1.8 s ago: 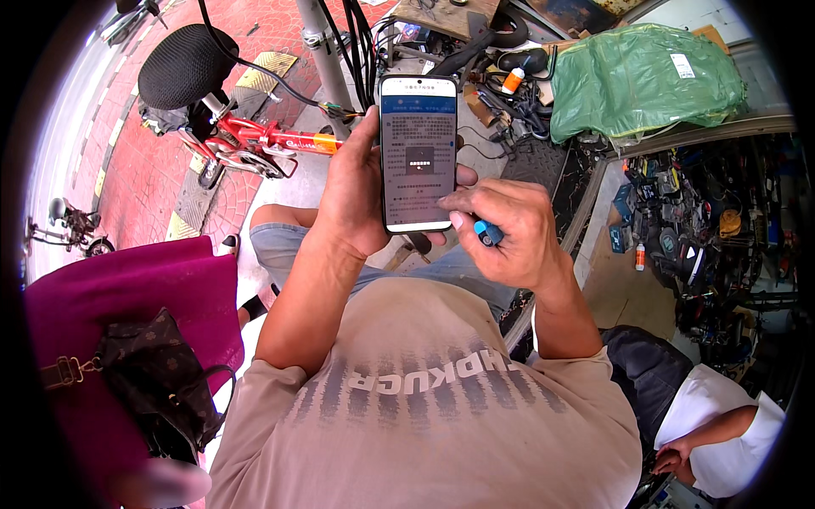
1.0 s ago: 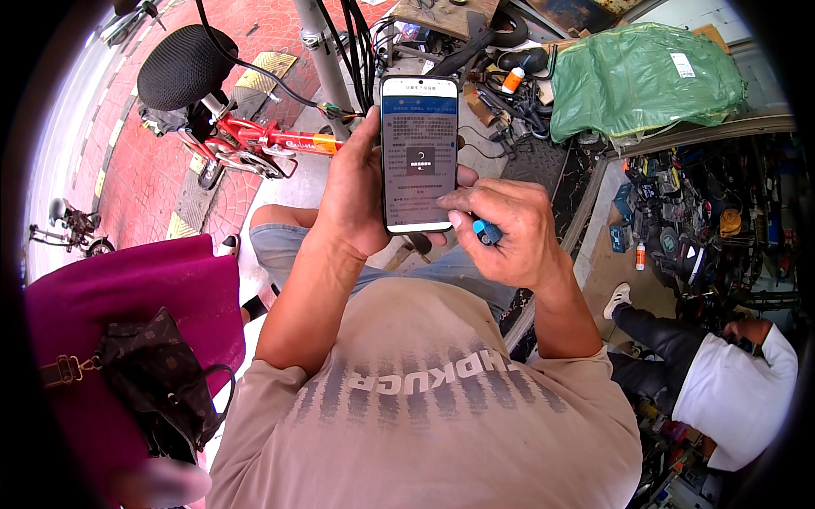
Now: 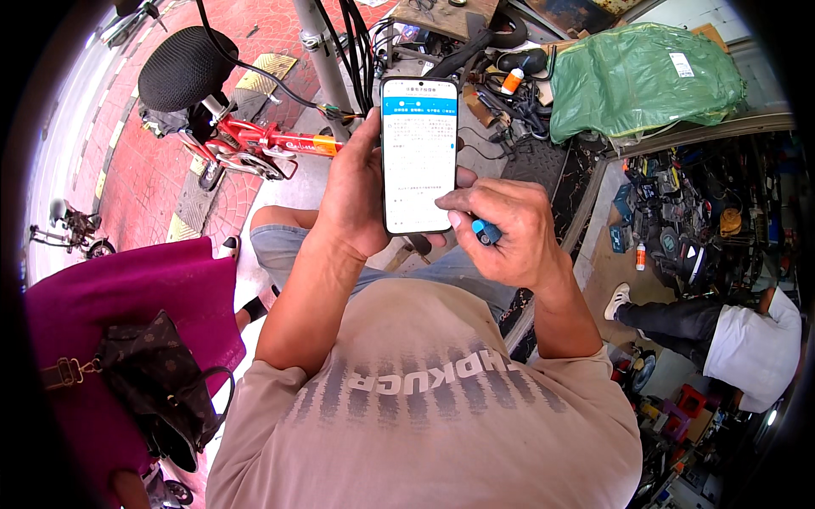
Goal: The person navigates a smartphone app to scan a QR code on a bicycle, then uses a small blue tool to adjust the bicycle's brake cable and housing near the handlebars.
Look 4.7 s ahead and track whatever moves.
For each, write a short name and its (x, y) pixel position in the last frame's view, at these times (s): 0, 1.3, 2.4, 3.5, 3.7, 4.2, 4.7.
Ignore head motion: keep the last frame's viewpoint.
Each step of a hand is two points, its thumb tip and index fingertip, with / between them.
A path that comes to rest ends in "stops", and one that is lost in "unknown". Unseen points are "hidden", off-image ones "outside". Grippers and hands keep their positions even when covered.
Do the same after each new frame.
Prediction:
small blue hand tool: (485, 232) (488, 235) (497, 253) (495, 252) (495, 253) (493, 254) (484, 230)
right hand: (454, 217)/(451, 205) (463, 219)/(447, 192) (466, 231)/(456, 219) (467, 231)/(455, 216) (467, 234)/(457, 220) (467, 234)/(457, 222) (464, 214)/(456, 151)

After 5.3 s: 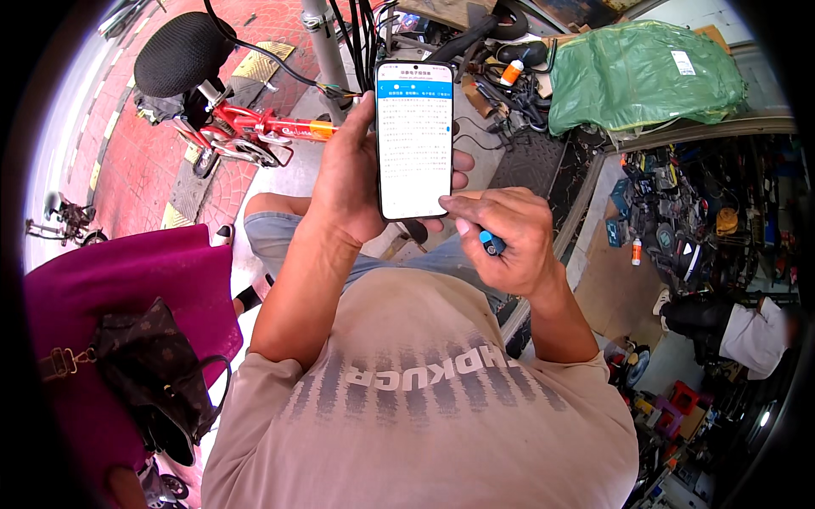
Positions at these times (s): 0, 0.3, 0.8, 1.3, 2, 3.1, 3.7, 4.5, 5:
small blue hand tool: (490, 242) (492, 231) (488, 221) (495, 237) (489, 226) (487, 237) (490, 231) (487, 224) (499, 222)
left hand: (364, 94)/(452, 120) (366, 93)/(450, 118) (358, 93)/(434, 107) (362, 91)/(450, 116) (365, 92)/(448, 114) (365, 95)/(449, 119) (366, 97)/(448, 119) (364, 97)/(444, 113) (353, 105)/(431, 112)
right hand: (464, 220)/(450, 205) (462, 210)/(451, 195) (467, 200)/(450, 155) (465, 215)/(452, 200) (460, 204)/(448, 189) (464, 216)/(450, 205) (461, 207)/(450, 193) (455, 199)/(444, 184) (461, 196)/(450, 179)

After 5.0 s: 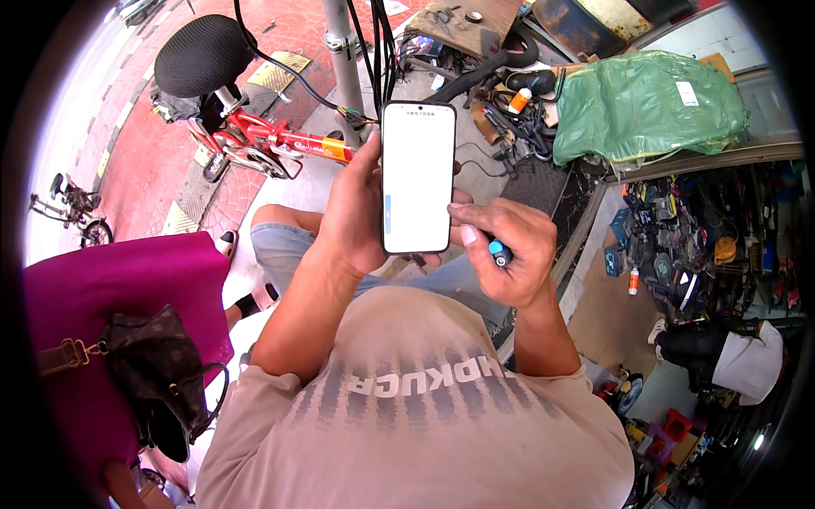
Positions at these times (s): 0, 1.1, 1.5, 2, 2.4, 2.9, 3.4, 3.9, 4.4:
smartphone: (418, 177) (391, 142) (380, 146) (364, 148) (355, 151) (313, 141) (305, 152) (298, 146) (169, 167)
small blue hand tool: (500, 253) (517, 216) (496, 191) (494, 181) (506, 180) (345, 160) (361, 146) (458, 170) (544, 169)
left hand: (371, 132)/(443, 144) (332, 134)/(419, 101) (313, 138)/(397, 101) (260, 140)/(382, 103) (251, 142)/(370, 99) (244, 159)/(325, 100) (229, 160)/(294, 94) (206, 157)/(287, 84) (161, 167)/(227, 94)
right hand: (467, 227)/(458, 210) (488, 195)/(480, 180) (468, 171)/(452, 182) (460, 166)/(445, 171) (465, 157)/(459, 143) (334, 164)/(309, 142) (337, 157)/(317, 136) (414, 155)/(377, 139) (494, 152)/(483, 125)

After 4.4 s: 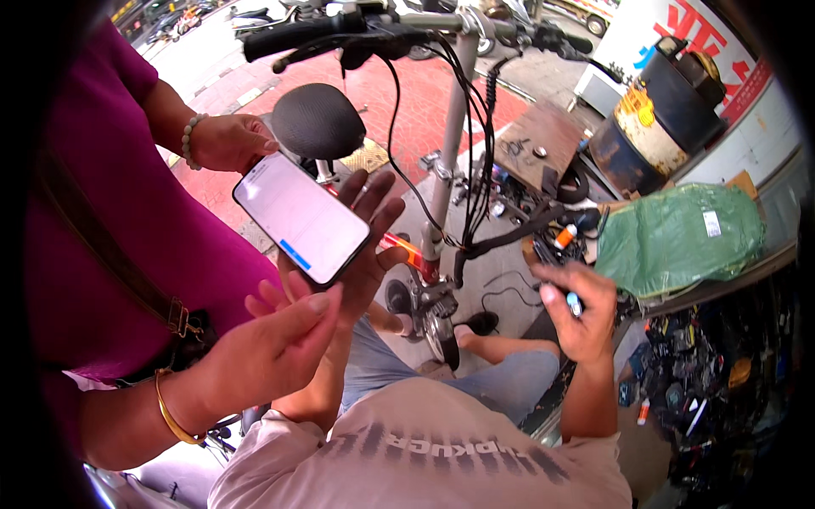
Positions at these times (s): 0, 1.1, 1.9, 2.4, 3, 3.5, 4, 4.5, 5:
small blue hand tool: (574, 304) (550, 291) (529, 279) (488, 244) (494, 240) (497, 243) (485, 243) (490, 240) (488, 235)
black cable with exposed wires: (390, 150) (390, 150) (388, 171) (401, 182) (417, 185) (420, 186) stops
left hand: (295, 213)/(365, 185) (395, 194)/(406, 190) (435, 222)/(440, 224) (437, 228)/(444, 229) (446, 234)/(455, 235) (446, 231)/(456, 235) (427, 227)/(443, 233) (433, 226)/(443, 232) (435, 226)/(446, 233)
right hand: (545, 289)/(541, 269) (561, 272)/(550, 265) (501, 269)/(501, 262) (460, 245)/(461, 238) (462, 255)/(467, 250) (466, 255)/(472, 252) (458, 252)/(465, 249) (462, 246)/(464, 244) (459, 243)/(460, 243)

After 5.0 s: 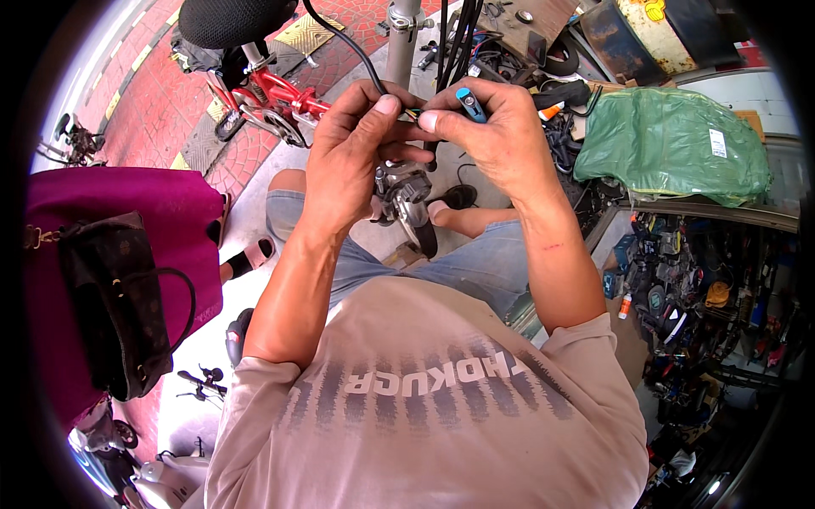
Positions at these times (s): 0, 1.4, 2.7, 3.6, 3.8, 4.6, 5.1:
small blue hand tool: (471, 104) (504, 133) (476, 122) (466, 181) (458, 178) (476, 168) (469, 147)
black cable with exposed wires: (358, 51) (395, 35) (403, 32) (298, 91) (305, 88) (306, 83) (316, 80)
left hand: (388, 95)/(406, 104) (410, 64)/(443, 70) (418, 61)/(452, 67) (346, 128)/(372, 129) (347, 131)/(374, 131) (357, 133)/(379, 131) (381, 131)/(401, 133)
right hand: (426, 117)/(429, 116) (476, 145)/(504, 115) (481, 124)/(477, 98) (442, 177)/(472, 168) (439, 174)/(466, 163) (446, 169)/(480, 152) (458, 154)/(479, 133)

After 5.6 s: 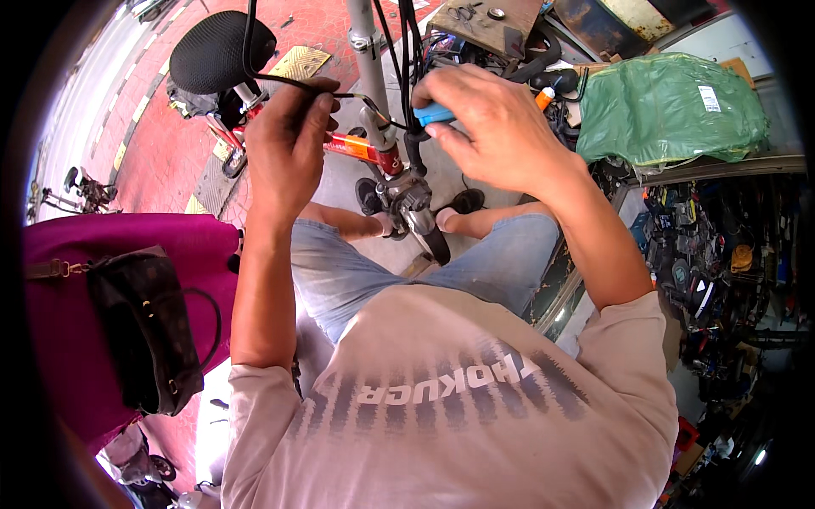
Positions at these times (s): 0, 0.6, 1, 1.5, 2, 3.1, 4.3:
small blue hand tool: (433, 115) (420, 102) (432, 111) (447, 130) (492, 115) (512, 170) (185, 214)
black cable with exposed wires: (270, 78) (273, 93) (270, 94) (293, 97) (278, 92) (200, 107) (181, 96)
left hand: (323, 99)/(331, 91) (336, 114)/(347, 102) (342, 117)/(351, 102) (374, 117)/(378, 111) (364, 109)/(371, 102) (365, 137)/(378, 123) (265, 220)/(285, 229)
right hand: (437, 131)/(438, 103) (426, 117)/(421, 91) (433, 115)/(435, 86) (435, 141)/(450, 118) (450, 134)/(480, 98) (483, 157)/(487, 170) (180, 216)/(129, 199)

